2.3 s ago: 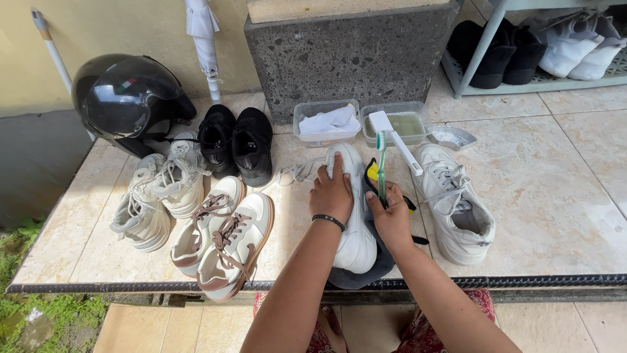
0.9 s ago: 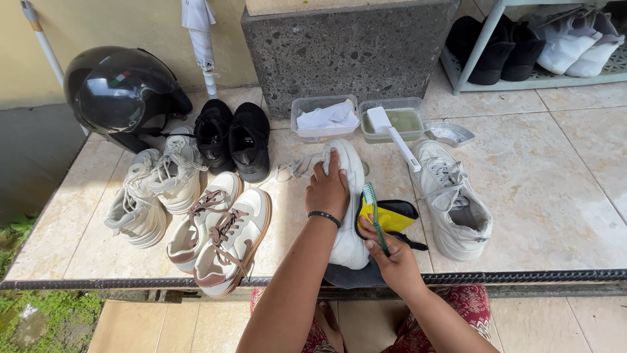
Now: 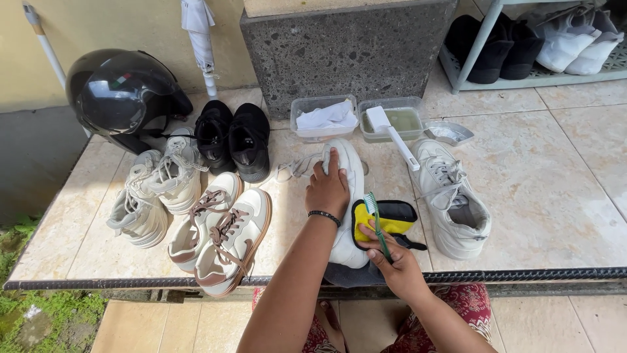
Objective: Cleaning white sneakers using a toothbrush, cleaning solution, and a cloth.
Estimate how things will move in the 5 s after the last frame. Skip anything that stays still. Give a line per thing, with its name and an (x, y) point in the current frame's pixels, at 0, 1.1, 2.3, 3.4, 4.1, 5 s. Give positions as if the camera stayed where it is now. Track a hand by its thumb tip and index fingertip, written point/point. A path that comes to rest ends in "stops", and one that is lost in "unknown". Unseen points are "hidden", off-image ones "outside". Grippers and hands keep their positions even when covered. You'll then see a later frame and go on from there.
green toothbrush: (378, 227) (360, 179) (364, 169) (380, 217) (379, 224) (376, 153)
grey and yellow cloth: (382, 230) (379, 211) (379, 233) (376, 247) (375, 253) (373, 222)
right hand: (368, 252)/(356, 242) (354, 197)/(350, 191) (359, 188)/(358, 184) (374, 236)/(366, 229) (367, 249)/(365, 239) (360, 173)/(361, 163)

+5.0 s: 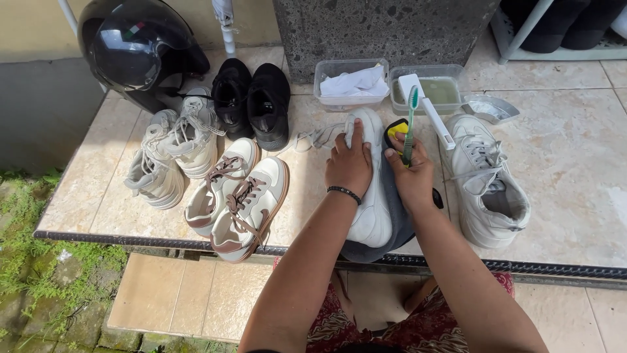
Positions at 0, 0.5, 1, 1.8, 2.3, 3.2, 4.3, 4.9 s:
white unlaced sneaker: (372, 181) (374, 178) (375, 181) (375, 182) (375, 180) (384, 179) (389, 188) (389, 187)
green toothbrush: (409, 126) (438, 103) (398, 99) (404, 125) (407, 149) (419, 142) (392, 160) (400, 164)
grey and yellow cloth: (397, 201) (400, 183) (394, 186) (392, 194) (397, 209) (408, 210) (415, 228) (413, 226)
left hand: (366, 144)/(355, 120) (366, 143)/(355, 120) (370, 142)/(350, 121) (371, 143)/(350, 122) (368, 143)/(348, 123) (387, 179)/(363, 149) (370, 172)/(372, 152) (370, 172)/(374, 153)
right hand: (388, 147)/(391, 137) (411, 119)/(410, 117) (388, 121)/(384, 120) (388, 146)/(393, 145) (392, 171)/(395, 172) (404, 167)/(407, 169) (392, 181)/(395, 182) (400, 185)/(402, 183)

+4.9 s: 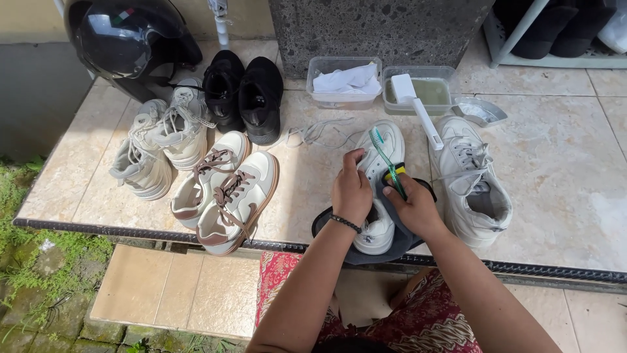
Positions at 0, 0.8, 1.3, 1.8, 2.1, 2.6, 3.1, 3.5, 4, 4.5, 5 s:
white unlaced sneaker: (376, 186) (377, 186) (376, 185) (371, 183) (368, 183) (371, 183) (371, 176) (369, 177) (359, 179) (355, 187) (353, 184)
green toothbrush: (388, 164) (418, 146) (430, 186) (440, 200) (402, 194) (408, 218) (412, 220) (407, 199) (478, 207) (399, 144) (444, 179)
grey and yellow cloth: (399, 226) (399, 216) (401, 215) (396, 224) (392, 219) (390, 226) (384, 225) (385, 221) (405, 208) (380, 213) (386, 216)
left hand: (358, 171)/(362, 152) (357, 170)/(364, 154) (350, 170)/(360, 155) (342, 170)/(352, 158) (344, 171)/(354, 161) (355, 173)/(360, 170) (375, 212)/(367, 219) (393, 219)/(365, 220) (341, 211)/(323, 219) (354, 201)/(343, 169) (341, 186)/(343, 173)
right hand: (387, 184)/(389, 183) (408, 171)/(406, 166) (422, 212)/(415, 204) (421, 227)/(418, 211) (386, 214)/(392, 190) (387, 225)/(408, 203) (389, 235)/(394, 210) (393, 209)/(403, 197) (467, 206)/(467, 197) (386, 154)/(407, 140) (420, 174)/(453, 175)

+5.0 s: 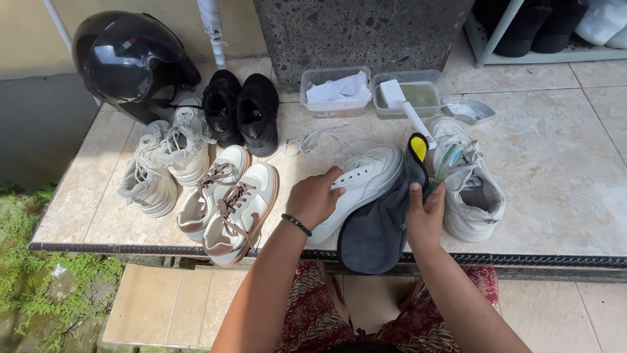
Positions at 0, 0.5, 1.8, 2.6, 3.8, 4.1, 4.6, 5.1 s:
white unlaced sneaker: (351, 188) (355, 194) (356, 166) (363, 178) (369, 169) (354, 169) (364, 181) (356, 178)
green toothbrush: (438, 176) (438, 158) (395, 207) (428, 199) (423, 179) (405, 195) (414, 173) (385, 187)
grey and yellow cloth: (384, 216) (383, 226) (380, 232) stops
left hand: (339, 190)/(341, 178) (336, 192)/(338, 184) (376, 188)/(369, 148) (384, 202)/(375, 164) (376, 201)/(368, 147) (368, 207)/(341, 170) (383, 244)/(356, 205) (343, 168)/(325, 157)
right hand: (414, 174)/(446, 173) (425, 164)/(427, 155) (400, 213)/(385, 203) (429, 214)/(431, 184) (425, 192)/(421, 176) (410, 205)/(405, 190) (396, 176)/(382, 166) (368, 193)/(379, 165)

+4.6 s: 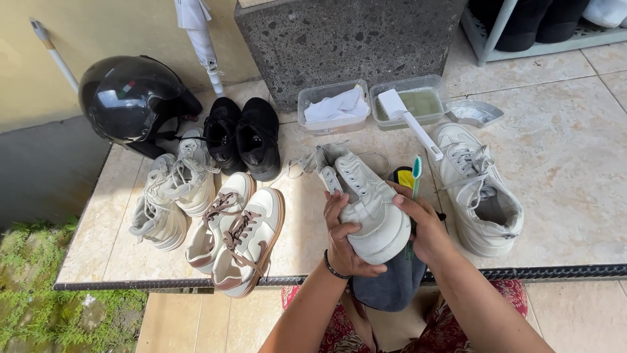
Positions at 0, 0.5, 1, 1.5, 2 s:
white unlaced sneaker: (364, 202) (357, 196) (351, 196) (354, 195) (357, 196)
green toothbrush: (415, 188) (389, 203) (399, 182) (387, 185) (397, 164)
left hand: (388, 268)/(357, 228) (343, 188)/(325, 178) (346, 155)/(333, 160) (351, 156)/(333, 158) (352, 154)/(336, 158)
right hand: (397, 194)/(383, 182) (372, 212)/(381, 179) (398, 193)/(396, 169) (392, 194)/(381, 186) (409, 163)/(393, 164)

